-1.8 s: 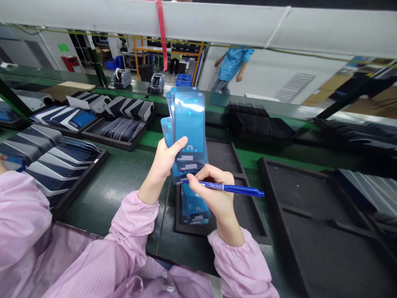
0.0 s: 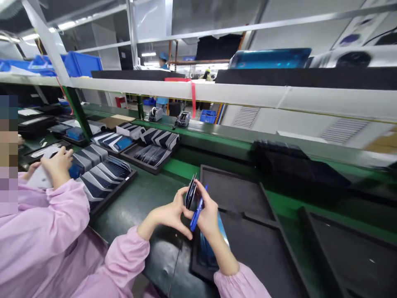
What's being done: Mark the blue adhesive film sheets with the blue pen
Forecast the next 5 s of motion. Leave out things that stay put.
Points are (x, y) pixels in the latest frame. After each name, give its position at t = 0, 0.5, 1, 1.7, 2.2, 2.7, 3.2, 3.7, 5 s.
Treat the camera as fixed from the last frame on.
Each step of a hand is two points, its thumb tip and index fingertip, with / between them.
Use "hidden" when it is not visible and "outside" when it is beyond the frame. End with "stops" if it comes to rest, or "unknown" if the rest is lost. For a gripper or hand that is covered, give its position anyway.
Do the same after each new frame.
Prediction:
blue pen: (198, 209) (187, 210) (186, 209) (168, 206) (167, 210) stops
stack of blue film-covered phone back panels: (191, 192) (178, 201) (177, 196) (159, 186) (172, 195) (178, 206) (194, 219) (220, 217) (207, 211)
stack of blue film-covered phone back panels: (213, 242) (213, 242) (213, 242) (213, 242) (213, 233) (212, 231) (270, 262) (244, 224) (212, 216)
right hand: (183, 206)/(194, 181) (170, 217)/(177, 184) (172, 210)/(183, 187) (166, 197)/(169, 197) (199, 233)/(219, 214) (193, 229)/(214, 210) (260, 241)/(228, 214) (230, 252)/(216, 196) (207, 235)/(207, 208)

